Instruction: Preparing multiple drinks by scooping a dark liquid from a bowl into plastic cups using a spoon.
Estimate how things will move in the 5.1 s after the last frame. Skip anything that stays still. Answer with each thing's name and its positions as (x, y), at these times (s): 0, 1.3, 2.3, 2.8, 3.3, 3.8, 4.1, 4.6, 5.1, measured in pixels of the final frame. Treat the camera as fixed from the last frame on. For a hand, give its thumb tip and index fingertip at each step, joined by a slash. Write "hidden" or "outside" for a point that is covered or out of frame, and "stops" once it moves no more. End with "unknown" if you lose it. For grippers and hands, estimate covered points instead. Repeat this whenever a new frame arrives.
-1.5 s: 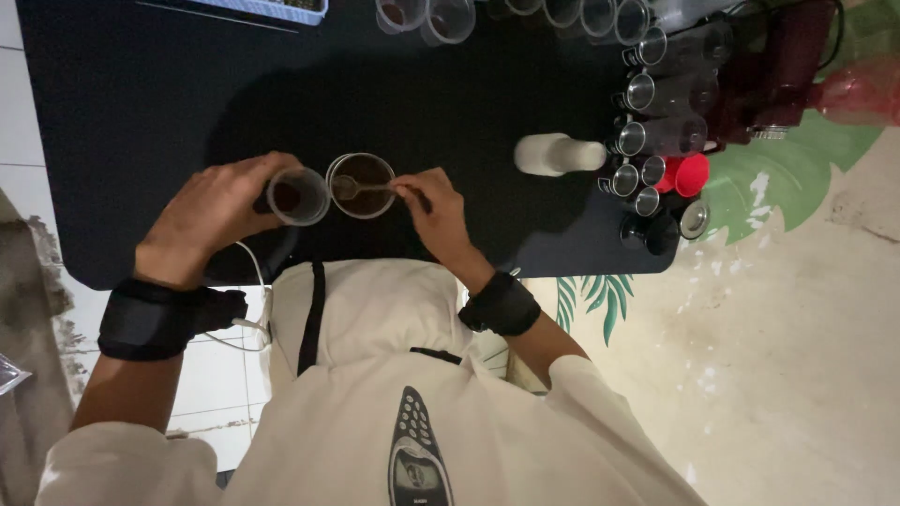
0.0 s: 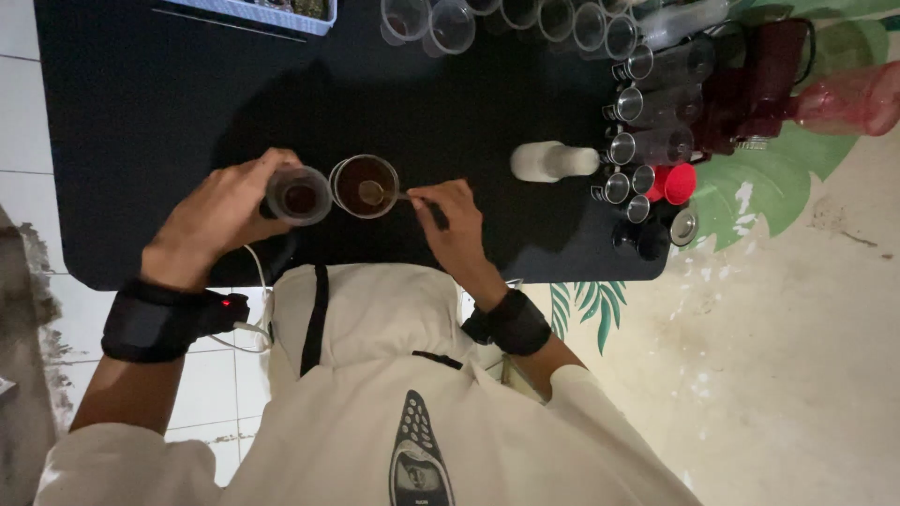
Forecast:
clear plastic spoon: (390, 194) (364, 184) (341, 205) (375, 181) (360, 180) (362, 185) (380, 182) (338, 209) (381, 176)
right hand: (414, 201)/(412, 195) (387, 193)/(382, 181) (377, 229)/(368, 219) (400, 193)/(397, 184) (375, 191)/(371, 179) (383, 193)/(377, 181) (424, 184)/(420, 175) (367, 240)/(356, 226) (427, 187)/(427, 181)

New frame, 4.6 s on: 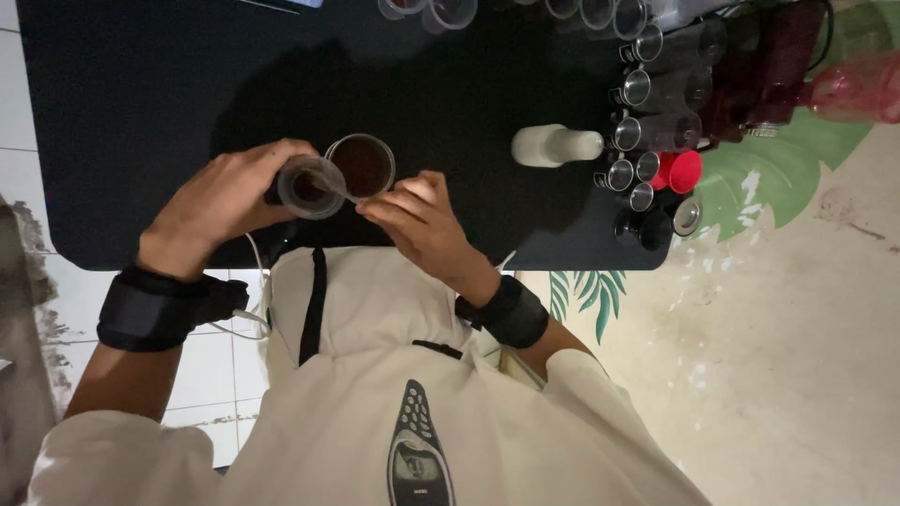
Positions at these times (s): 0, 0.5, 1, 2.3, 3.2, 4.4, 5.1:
clear plastic cup: (311, 187) (298, 186) (292, 192) (302, 191) (292, 192) (299, 188) (305, 195)
clear plastic spoon: (342, 193) (387, 160) (370, 165) (362, 184) (376, 170) (395, 171) (353, 185)
left hand: (308, 209)/(315, 159) (293, 205)/(300, 161) (281, 212)/(291, 161) (295, 210)/(304, 160) (279, 212)/(289, 158) (284, 214)/(299, 159) (296, 215)/(309, 164)
right hand: (371, 226)/(361, 211) (435, 173)/(434, 167) (386, 177)/(381, 166) (413, 193)/(408, 189) (398, 176)/(392, 168) (445, 174)/(443, 166) (393, 204)/(391, 196)

